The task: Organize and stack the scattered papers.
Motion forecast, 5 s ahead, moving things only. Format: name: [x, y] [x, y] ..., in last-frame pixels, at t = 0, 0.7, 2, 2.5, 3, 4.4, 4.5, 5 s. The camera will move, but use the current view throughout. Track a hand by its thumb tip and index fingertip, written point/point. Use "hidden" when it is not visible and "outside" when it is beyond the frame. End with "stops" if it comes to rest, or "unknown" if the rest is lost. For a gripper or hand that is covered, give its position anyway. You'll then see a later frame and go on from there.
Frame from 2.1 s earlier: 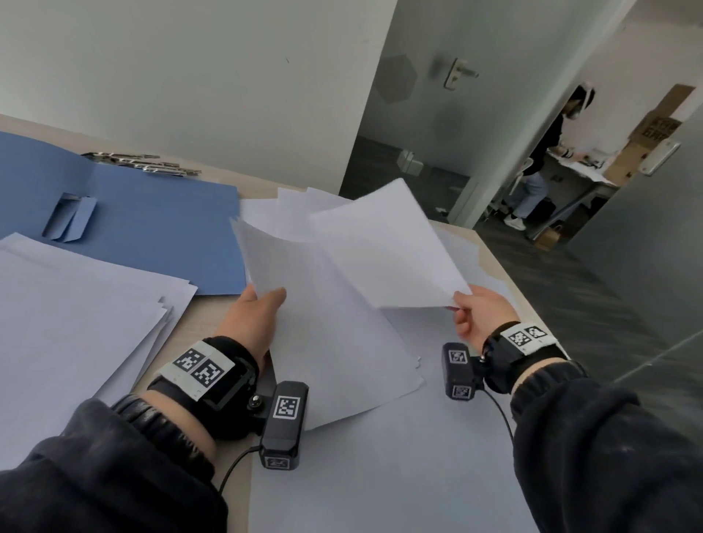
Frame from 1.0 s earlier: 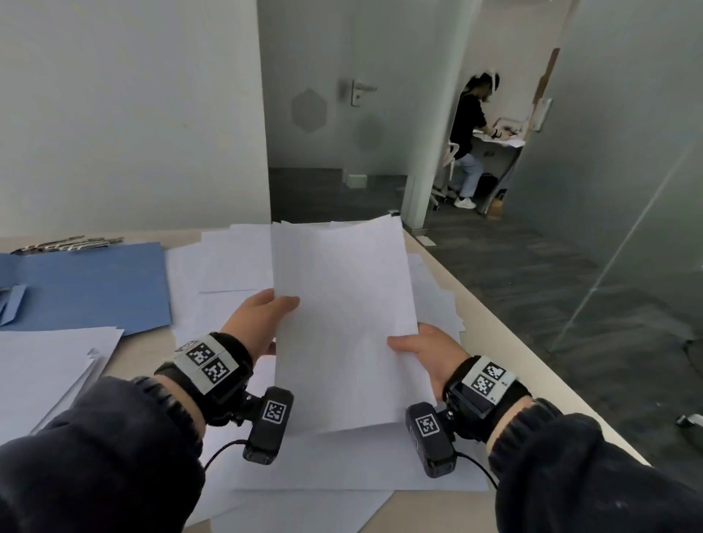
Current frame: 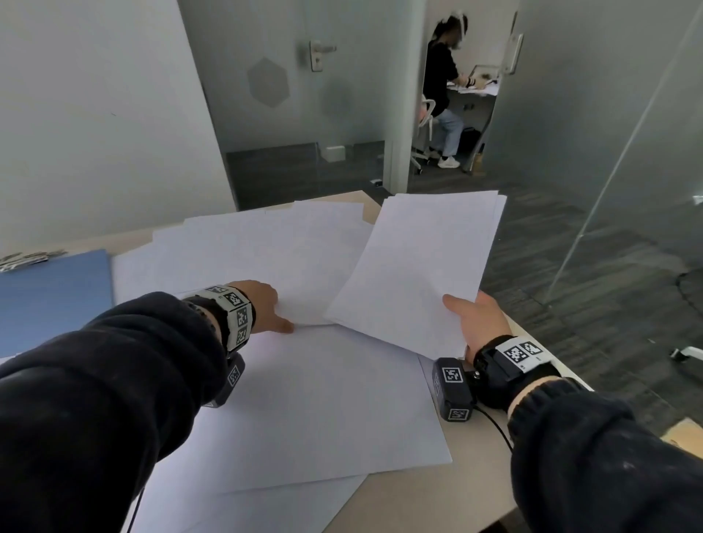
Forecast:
stack of white paper: [423, 269] [437, 265] [439, 264] [439, 265] [443, 262] [410, 300] [411, 300] [469, 265]
white paper sheet: [324, 401] [333, 361] [358, 353] [350, 350] [342, 335] [400, 306] [401, 306] hidden
left hand: [296, 323]/[272, 302] [291, 455]/[318, 373] [305, 427]/[351, 359] [326, 438]/[356, 364] [315, 394]/[337, 354] [409, 276]/[406, 279] [405, 280]/[406, 283] [345, 324]/[337, 291]
right hand: [443, 302]/[438, 290] [451, 293]/[451, 289] [452, 295]/[452, 289] [453, 295]/[452, 291] [456, 293]/[456, 290] [406, 305]/[402, 304] [409, 318]/[403, 311] [482, 296]/[481, 288]

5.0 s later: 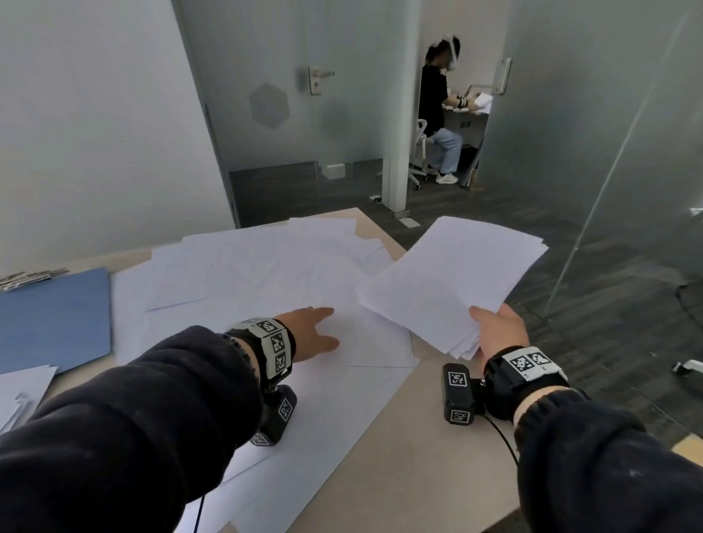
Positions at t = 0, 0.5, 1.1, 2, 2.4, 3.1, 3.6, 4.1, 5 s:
stack of white paper: [456, 280] [442, 285] [427, 291] [424, 293] [429, 288] [425, 300] [409, 316] [441, 290] [436, 294]
white paper sheet: [341, 313] [325, 311] [321, 313] [333, 320] [321, 304] [329, 284] [402, 318] hidden hidden
white paper sheet: hidden hidden hidden hidden [299, 411] [299, 411] [292, 407] [284, 404] [292, 429]
left hand: [335, 339]/[328, 307] [307, 320]/[267, 294] [286, 331]/[254, 290] [290, 316]/[268, 306] [276, 321]/[270, 310] [271, 308]/[273, 303] [348, 326]/[354, 332] [333, 368]/[324, 337] [318, 405]/[351, 391]
right hand: [469, 311]/[468, 303] [465, 314]/[461, 306] [455, 318]/[450, 309] [453, 318]/[446, 310] [455, 316]/[450, 309] [454, 319]/[447, 307] [441, 311]/[439, 311] [462, 313]/[464, 302] [465, 316]/[462, 304]

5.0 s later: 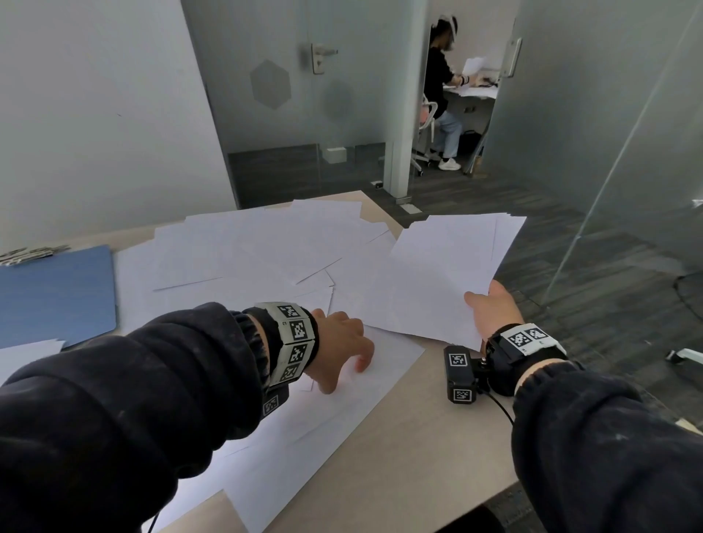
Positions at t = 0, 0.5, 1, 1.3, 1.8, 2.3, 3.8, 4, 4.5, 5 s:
stack of white paper: [442, 277] [442, 278] [442, 272] [445, 273] [441, 321] [406, 358] [425, 340] [442, 336] [419, 341] [459, 295]
white paper sheet: [302, 401] [306, 403] [301, 397] [303, 414] [388, 389] [393, 379] hidden hidden hidden hidden
white paper sheet: hidden hidden hidden hidden hidden hidden [316, 498] [316, 498] [316, 498] [306, 465]
left hand: [324, 381]/[357, 368] [322, 386]/[355, 368] [342, 372]/[348, 357] [360, 306]/[362, 280] [386, 268]/[383, 258] [396, 276]/[390, 247] [369, 299]/[371, 308] [410, 282]/[414, 288] [411, 311]/[418, 316] [360, 437]/[350, 355]
right hand: [470, 299]/[467, 287] [471, 298]/[468, 287] [466, 297]/[463, 284] [471, 302]/[470, 284] [450, 336]/[442, 322] [442, 346]/[433, 335] [456, 338]/[444, 335] [450, 341]/[441, 334] [450, 337]/[438, 327] [494, 327]/[494, 314]

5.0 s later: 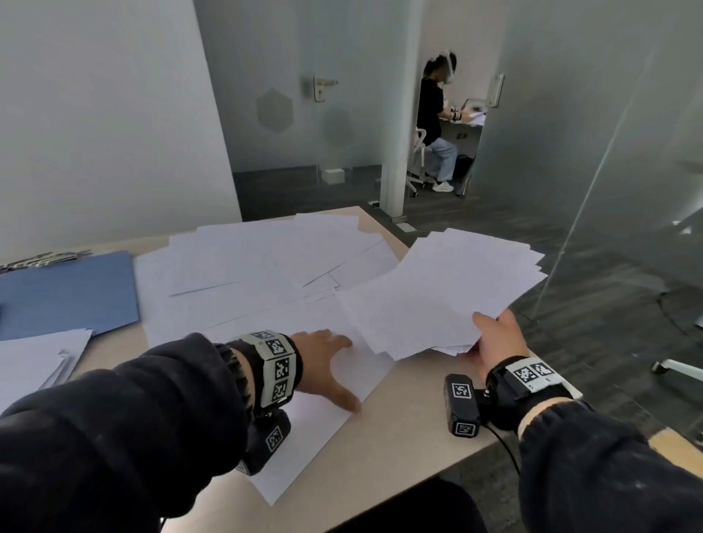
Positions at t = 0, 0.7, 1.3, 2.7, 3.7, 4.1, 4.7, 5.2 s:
stack of white paper: [445, 291] [449, 292] [442, 302] [375, 297] [359, 267] [371, 264] [342, 243] [41, 380]
white paper sheet: [313, 418] [330, 378] [328, 262] hidden hidden hidden hidden hidden
left hand: [358, 407]/[349, 342] [342, 399]/[351, 335] [309, 275]/[297, 287] [315, 291]/[306, 280] [308, 290]/[303, 270] [319, 267]/[313, 247] [279, 278]/[288, 259] outside
right hand: [475, 319]/[476, 309] [475, 319]/[481, 308] [473, 317]/[478, 300] [425, 308]/[416, 300] [395, 274]/[398, 268] [413, 266]/[414, 260] [384, 256]/[378, 251] [145, 343]/[144, 337]

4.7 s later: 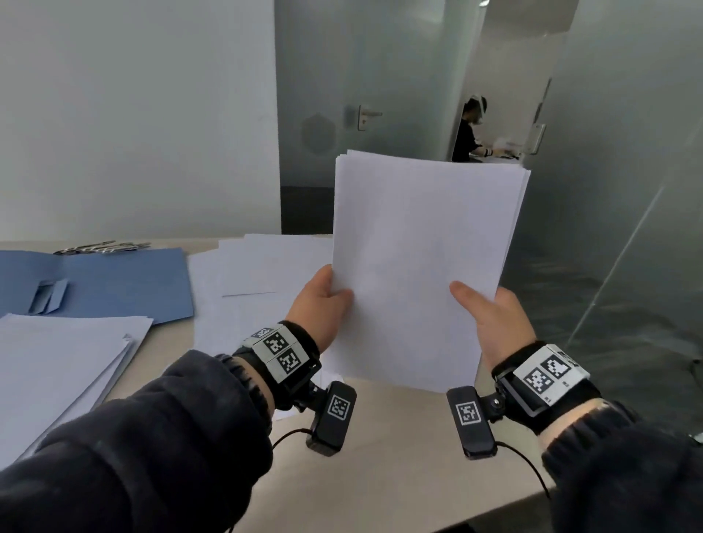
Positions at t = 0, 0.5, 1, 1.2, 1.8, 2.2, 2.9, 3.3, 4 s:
stack of white paper: [420, 269] [140, 358] outside outside stops
white paper sheets: hidden hidden hidden hidden [264, 363] [271, 360] [269, 362] [265, 369] [248, 375]
white paper sheet: hidden hidden hidden hidden [280, 307] [280, 307] [280, 307] [280, 307] [250, 307]
left hand: [348, 293]/[358, 277] [47, 339]/[68, 312] outside outside [185, 331]/[190, 328] [201, 319]/[195, 321] [218, 317]/[205, 325] [219, 328]/[216, 334] [190, 335]/[198, 315]
right hand: [452, 286]/[445, 281] [215, 338]/[214, 332] [62, 387]/[62, 396] [112, 366]/[113, 377] [293, 353]/[291, 346] [290, 361]/[290, 347] [287, 360]/[292, 353] [283, 362]/[294, 362] [262, 342]/[241, 281]

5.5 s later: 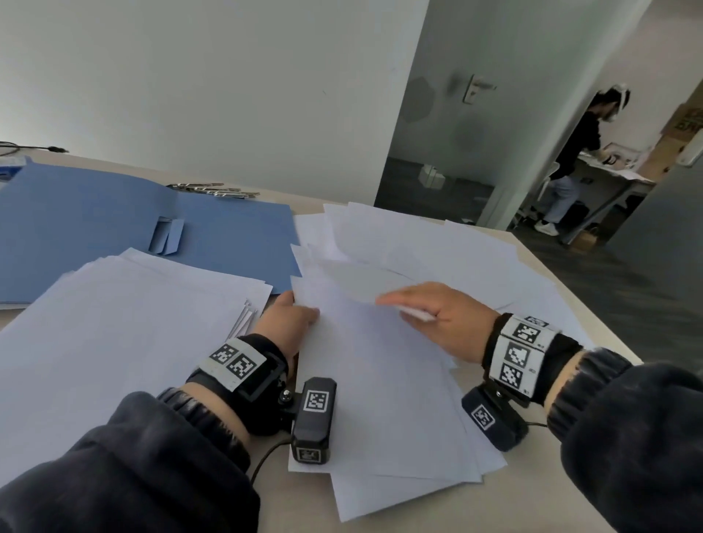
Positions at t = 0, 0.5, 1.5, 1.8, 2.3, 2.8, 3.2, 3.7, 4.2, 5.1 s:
white paper sheets: [379, 396] [386, 409] [382, 374] [382, 369] [380, 365] [384, 395] [381, 435] [388, 437] [384, 437] [396, 438]
white paper sheet: [379, 288] [395, 321] [372, 351] [372, 349] [374, 349] hidden hidden hidden hidden hidden
white paper sheet: [395, 242] [395, 242] [395, 242] [382, 244] [368, 249] [355, 304] [346, 337] [346, 332] [361, 344] hidden
white paper sheet: hidden hidden hidden hidden hidden hidden [426, 316] [426, 323] [410, 323] [372, 313]
left hand: [323, 315]/[324, 299] [315, 315]/[323, 302] [319, 330]/[325, 292] [316, 332]/[326, 293] [317, 331]/[324, 292] [319, 290]/[319, 294] [308, 332]/[315, 299] [321, 307]/[317, 292] [328, 314]/[335, 315] [321, 277]/[328, 290]
right hand: [399, 313]/[377, 301] [445, 359]/[414, 346] [398, 274]/[400, 264] [375, 280]/[385, 257] [393, 263]/[397, 266] [407, 313]/[406, 331] [422, 382]/[387, 343] [424, 398]/[410, 344] [422, 336]/[439, 347] [391, 369]/[390, 379]

